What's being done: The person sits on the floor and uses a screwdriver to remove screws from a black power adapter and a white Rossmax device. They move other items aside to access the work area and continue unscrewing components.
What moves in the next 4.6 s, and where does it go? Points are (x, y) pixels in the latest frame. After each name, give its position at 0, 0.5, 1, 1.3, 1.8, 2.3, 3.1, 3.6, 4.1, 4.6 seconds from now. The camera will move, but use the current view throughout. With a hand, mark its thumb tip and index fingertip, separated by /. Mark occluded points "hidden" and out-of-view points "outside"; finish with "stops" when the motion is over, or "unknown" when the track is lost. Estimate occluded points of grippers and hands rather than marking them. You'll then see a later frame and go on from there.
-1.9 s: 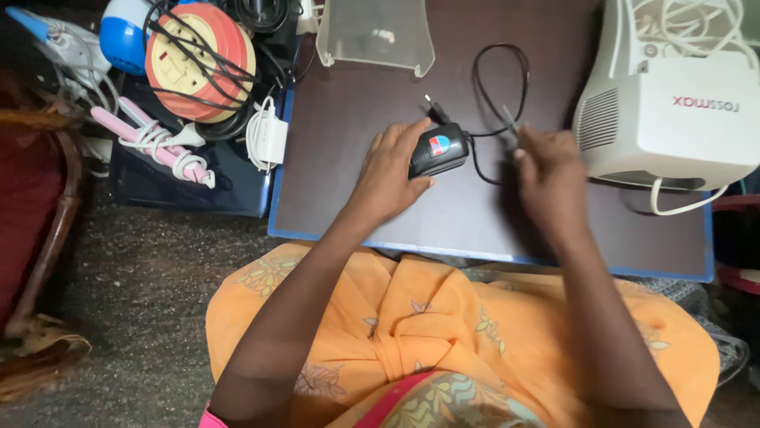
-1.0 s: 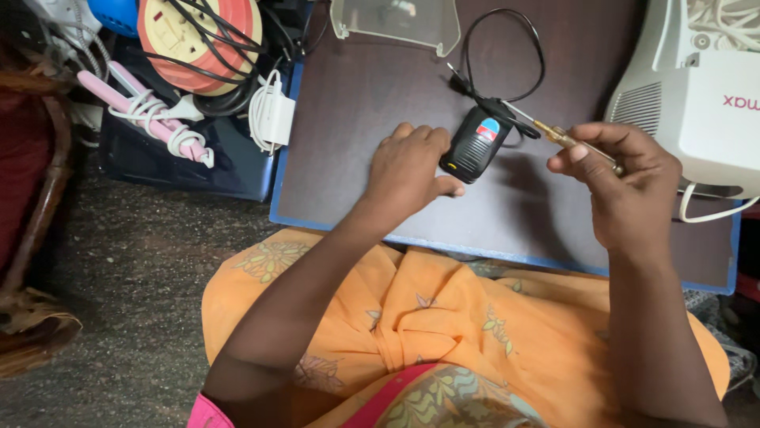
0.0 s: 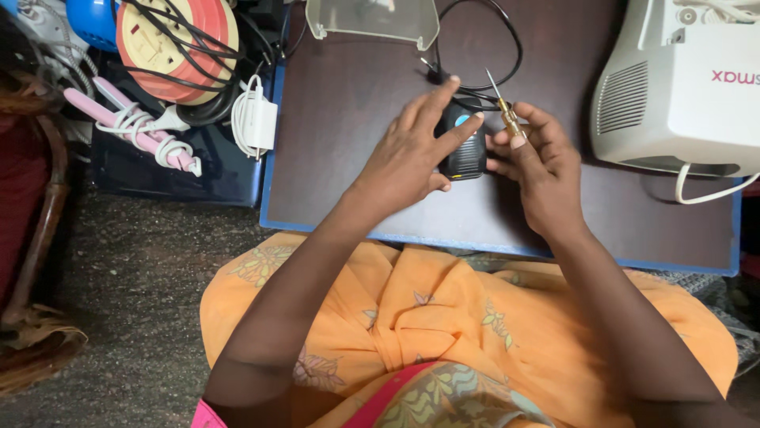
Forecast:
black power adapter with cord: (462, 143) (453, 111) (465, 115) (462, 103) (450, 94) (451, 96) stops
yellow-handled screwdriver: (511, 121) (556, 114) (503, 120) (502, 113) (526, 131) (519, 129) (512, 124) (518, 120) (515, 127) (523, 120)
left hand: (446, 186)/(481, 118) (445, 127)/(452, 78) (461, 146)/(450, 78) (460, 130)/(441, 68) (457, 119)/(430, 71) (459, 121)/(429, 71) (457, 120)/(428, 68) stops
right hand: (516, 136)/(516, 108) (556, 133)/(559, 101) (504, 140)/(508, 107) (501, 136)/(504, 104) (528, 141)/(535, 119) (519, 138)/(526, 116) (525, 129)/(513, 124) (520, 134)/(523, 113) (529, 126)/(517, 124) (528, 134)/(530, 120)

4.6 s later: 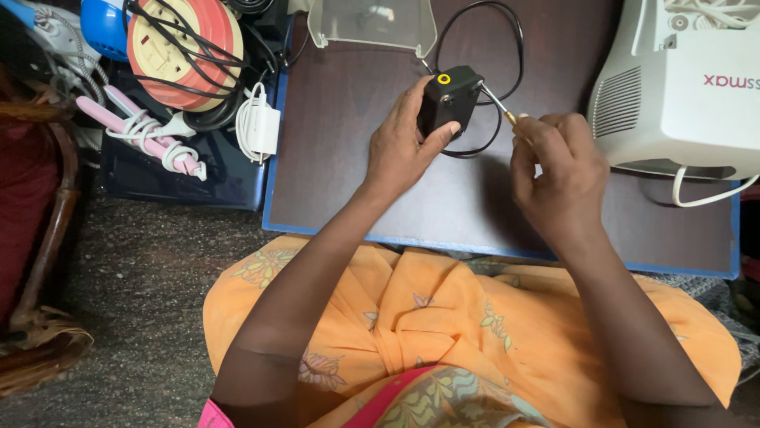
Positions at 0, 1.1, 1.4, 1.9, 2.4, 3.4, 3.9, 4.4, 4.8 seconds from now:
black power adapter with cord: (451, 100) (453, 101) (452, 101) (455, 100) (457, 101) (453, 98) (447, 96) (422, 88) (421, 87)
yellow-handled screwdriver: (515, 125) (486, 140) (482, 139) (484, 135) (484, 141) (482, 139) (497, 145) stops
left hand: (457, 126)/(426, 73) (457, 130)/(428, 78) (457, 129)/(428, 76) (458, 130)/(429, 77) (461, 130)/(431, 74) (460, 130)/(428, 75) (456, 121)/(421, 71) (431, 100)/(409, 72) (429, 98)/(407, 70)
right hand: (521, 139)/(522, 125) (495, 158)/(495, 134) (494, 160)/(489, 135) (500, 156)/(489, 135) (491, 159)/(492, 139) (489, 156)/(494, 142) (498, 159)/(503, 136) stops

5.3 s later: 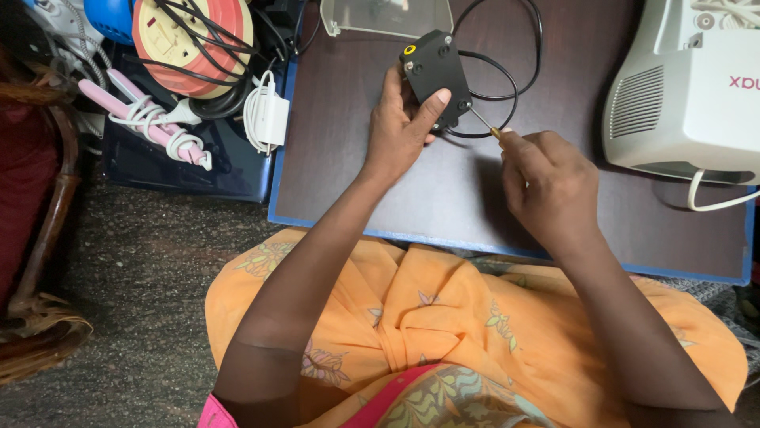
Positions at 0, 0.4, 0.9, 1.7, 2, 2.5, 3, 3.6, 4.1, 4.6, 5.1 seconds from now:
black power adapter with cord: (436, 78) (434, 80) (435, 84) (434, 85) (436, 85) (420, 76) (422, 77) (427, 83) (430, 86) (424, 83) (429, 86)
yellow-handled screwdriver: (500, 137) (506, 140) (499, 137) (501, 129) (504, 132) (491, 154) (481, 154) (471, 152) (466, 156) (473, 160) (467, 156)
right hand: (510, 152)/(505, 137) (509, 149)/(508, 131) (505, 145)/(502, 136) (504, 144)/(508, 131) (512, 140)/(512, 138) (491, 166)/(494, 144) (486, 165)/(484, 143) (483, 172)/(478, 148) (473, 173)/(472, 155) (472, 168)/(475, 152) (468, 168)/(471, 154)

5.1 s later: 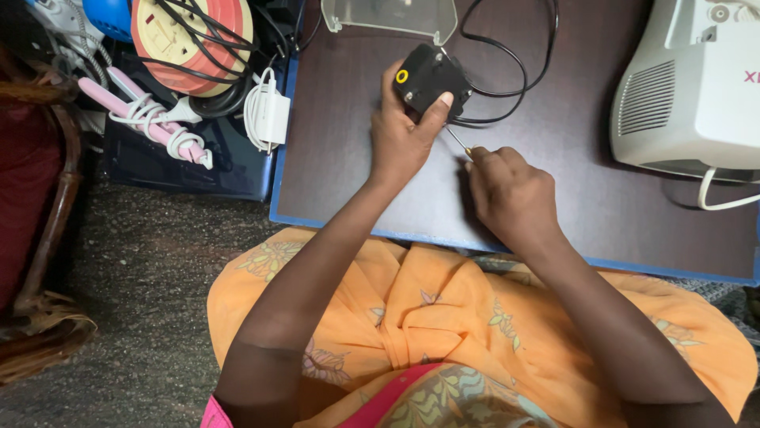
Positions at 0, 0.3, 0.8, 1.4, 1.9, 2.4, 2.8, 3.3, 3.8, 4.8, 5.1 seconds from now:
black power adapter with cord: (432, 83) (433, 85) (433, 85) (424, 78) (427, 79) (434, 85) (434, 87) (467, 81) outside outside outside
yellow-handled screwdriver: (470, 155) (470, 157) (471, 155) (495, 157) (487, 157) (480, 152) (476, 159) (625, 86) outside outside outside
white Rossmax nebulizer: (701, 83) (701, 83) (701, 83) (701, 83) (701, 83) (701, 83) (701, 83) (701, 83) (701, 83) (701, 83) outside
left hand: (447, 98)/(414, 61) (450, 100)/(419, 62) (448, 99)/(418, 61) (434, 86)/(413, 69) (438, 89)/(417, 72) (446, 97)/(423, 75) (445, 99)/(419, 69) (470, 103)/(450, 44) (505, 5)/outside (556, 2)/outside (684, 75)/(623, 58)
right hand: (471, 167)/(474, 153) (477, 163)/(472, 164) (474, 167)/(475, 157) (491, 164)/(495, 149) (485, 167)/(488, 150) (490, 165)/(483, 153) (480, 165)/(476, 158) (619, 110)/(633, 94) outside outside outside

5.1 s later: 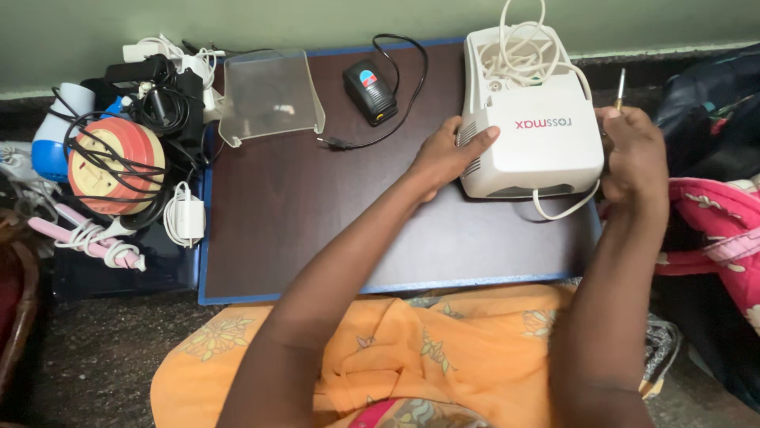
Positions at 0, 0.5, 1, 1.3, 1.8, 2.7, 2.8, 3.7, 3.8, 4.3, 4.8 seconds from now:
yellow-handled screwdriver: (619, 102) (578, 133) (510, 175) (508, 181) (516, 176) (520, 171) (513, 168) (484, 167) (502, 159) (427, 216) (378, 210)
white Rossmax nebulizer: (531, 115) (495, 149) (431, 195) (432, 193) (430, 187) (426, 181) (422, 181) (364, 156) (367, 155) (377, 156) (375, 156)
left hand: (493, 133)/(466, 123) (456, 160)/(433, 145) (391, 212)/(372, 188) (409, 242)/(370, 184) (413, 244)/(371, 190) (394, 245)/(367, 177) (395, 247)/(366, 175) (377, 232)/(277, 172) (370, 231)/(275, 165) (365, 227)/(283, 151) (365, 225)/(280, 148)
right hand: (610, 112)/(596, 114) (572, 140)/(562, 143) (508, 187)/(495, 189) (500, 189)/(494, 192) (510, 186)/(501, 189) (507, 188)/(506, 174) (502, 186)/(499, 169) (479, 186)/(466, 171) (500, 175)/(484, 159) (429, 226)/(432, 209) (396, 223)/(380, 206)

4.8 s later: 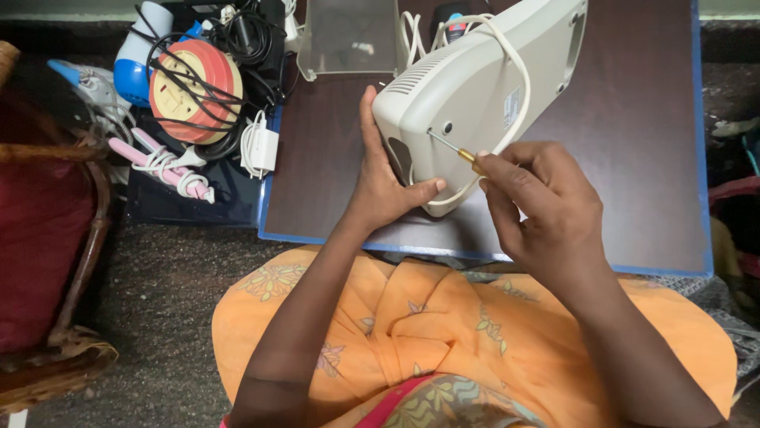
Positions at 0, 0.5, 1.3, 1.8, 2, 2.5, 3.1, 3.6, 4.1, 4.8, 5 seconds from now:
yellow-handled screwdriver: (475, 160) (479, 165) (481, 168) (476, 172) (484, 167) (471, 157) (472, 161) (470, 161) (460, 166) (610, 155) (649, 165)
white Rossmax nebulizer: (477, 101) (494, 110) (493, 106) stops
left hand: (441, 183)/(364, 88) (435, 183)/(379, 76) (436, 182)/(378, 77) (438, 181)/(378, 77) (438, 181)/(378, 77) (438, 181)/(378, 76) (438, 181)/(377, 77) (438, 180)/(378, 76) (437, 182)/(378, 78) (433, 174)/(375, 72) (428, 173)/(378, 70)
right hand: (490, 179)/(480, 155) (490, 183)/(503, 169) (459, 193)/(508, 172) (470, 193)/(504, 177) (471, 189)/(512, 174) (480, 183)/(485, 165) (483, 187)/(497, 165) (490, 188)/(493, 172) (474, 205)/(480, 190) (666, 173)/(673, 165) (717, 160)/(700, 166)

